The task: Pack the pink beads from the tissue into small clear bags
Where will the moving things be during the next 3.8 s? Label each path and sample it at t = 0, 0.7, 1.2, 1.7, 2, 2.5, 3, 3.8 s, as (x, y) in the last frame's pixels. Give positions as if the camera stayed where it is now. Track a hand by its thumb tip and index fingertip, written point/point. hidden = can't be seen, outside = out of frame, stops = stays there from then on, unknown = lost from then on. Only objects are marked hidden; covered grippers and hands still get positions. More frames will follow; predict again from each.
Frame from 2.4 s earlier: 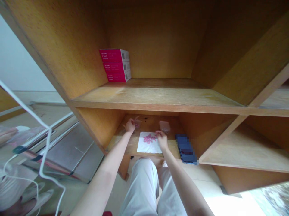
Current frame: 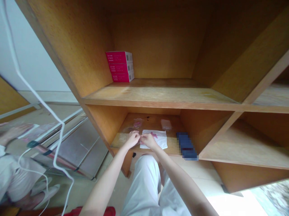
left hand: (139, 136)/(139, 140) (139, 137)/(139, 140) (139, 138)/(141, 139) (139, 136)/(139, 138) (138, 136)/(137, 138) (138, 134)/(138, 138) (143, 142)/(143, 130) (143, 139)/(143, 130)
right hand: (142, 139)/(138, 141) (142, 138)/(140, 141) (140, 136)/(140, 140) (143, 137)/(141, 138) (143, 136)/(143, 138) (143, 135)/(138, 137) (140, 135)/(139, 136) (141, 135)/(139, 134)

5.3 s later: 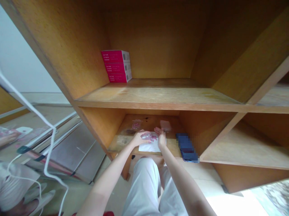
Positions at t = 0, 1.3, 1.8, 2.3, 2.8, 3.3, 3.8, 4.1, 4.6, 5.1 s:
small clear bag with pink beads: (148, 137) (153, 136) (153, 136) (153, 135) (148, 129) (146, 138) stops
left hand: (151, 142)/(150, 133) (155, 142)/(155, 135) (155, 142)/(155, 134) (155, 142)/(154, 131) (152, 133)/(147, 122) (144, 134)/(145, 135) (141, 137)/(142, 138) stops
right hand: (162, 130)/(156, 129) (161, 130)/(155, 130) (164, 131)/(157, 130) (164, 131)/(160, 129) (152, 130)/(154, 127) (148, 135)/(149, 132) (148, 135)/(149, 136) (148, 135)/(149, 137) (147, 138)/(147, 140) (147, 137)/(147, 139)

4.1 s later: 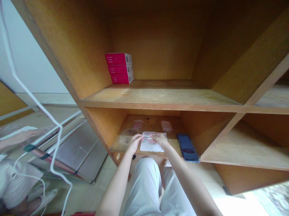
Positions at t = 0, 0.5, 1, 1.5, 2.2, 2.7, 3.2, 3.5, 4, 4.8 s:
right hand: (150, 135)/(150, 137) (148, 138)/(149, 139) (148, 137)/(148, 139) (149, 137)/(150, 140) (146, 138)/(146, 141) (146, 139)/(146, 140) (145, 139)/(146, 141) (146, 138)/(146, 140) (148, 137)/(146, 140) (148, 142)/(145, 139)

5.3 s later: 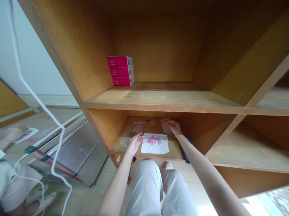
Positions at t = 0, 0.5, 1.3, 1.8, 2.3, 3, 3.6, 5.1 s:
left hand: (139, 136)/(142, 133) (139, 136)/(141, 133) (139, 137)/(141, 134) (139, 137)/(140, 134) (139, 137)/(140, 134) (139, 136)/(140, 133) (138, 125)/(139, 124) (142, 128)/(145, 125)
right hand: (167, 123)/(166, 123) (168, 125)/(167, 125) (168, 124)/(167, 121) (163, 134)/(160, 132) (163, 138)/(160, 135) stops

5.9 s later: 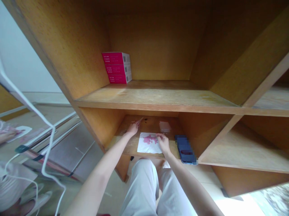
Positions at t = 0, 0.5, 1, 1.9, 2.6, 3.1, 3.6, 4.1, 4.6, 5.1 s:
small clear bag with pink beads: (138, 122) (144, 132) (135, 138) (138, 138) (138, 138) (138, 138) (137, 138) (138, 135) stops
left hand: (139, 125)/(141, 124) (140, 133)/(143, 133) (132, 136)/(133, 134) (139, 136)/(140, 140) (138, 137)/(139, 141) (138, 137)/(139, 140) (137, 138)/(137, 140) (138, 136)/(138, 139) (135, 135)/(134, 138) (136, 134)/(136, 137)
right hand: (159, 137)/(156, 135) (154, 133)/(153, 131) (143, 138)/(142, 139) (142, 140)/(140, 143) (143, 140)/(140, 142) (141, 139)/(139, 141) (140, 139)/(140, 142) (142, 137)/(141, 139) (142, 136)/(141, 137) (144, 134)/(137, 134)

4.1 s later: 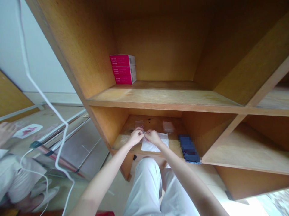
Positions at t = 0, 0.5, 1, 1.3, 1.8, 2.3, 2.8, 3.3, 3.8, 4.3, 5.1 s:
left hand: (142, 134)/(142, 137) (139, 133)/(139, 136) (140, 133)/(140, 136) (144, 135)/(144, 131) (147, 138)/(145, 127) (147, 138)/(144, 128) (148, 139)/(145, 129) (150, 139)/(147, 129) (150, 139)/(147, 130) (150, 139)/(147, 130) (151, 140)/(150, 132)
right hand: (146, 135)/(145, 138) (146, 135)/(145, 135) (148, 132)/(142, 133) (147, 132)/(142, 131) (144, 133)/(142, 131) (146, 135)/(142, 132) (147, 135)/(143, 135) unknown

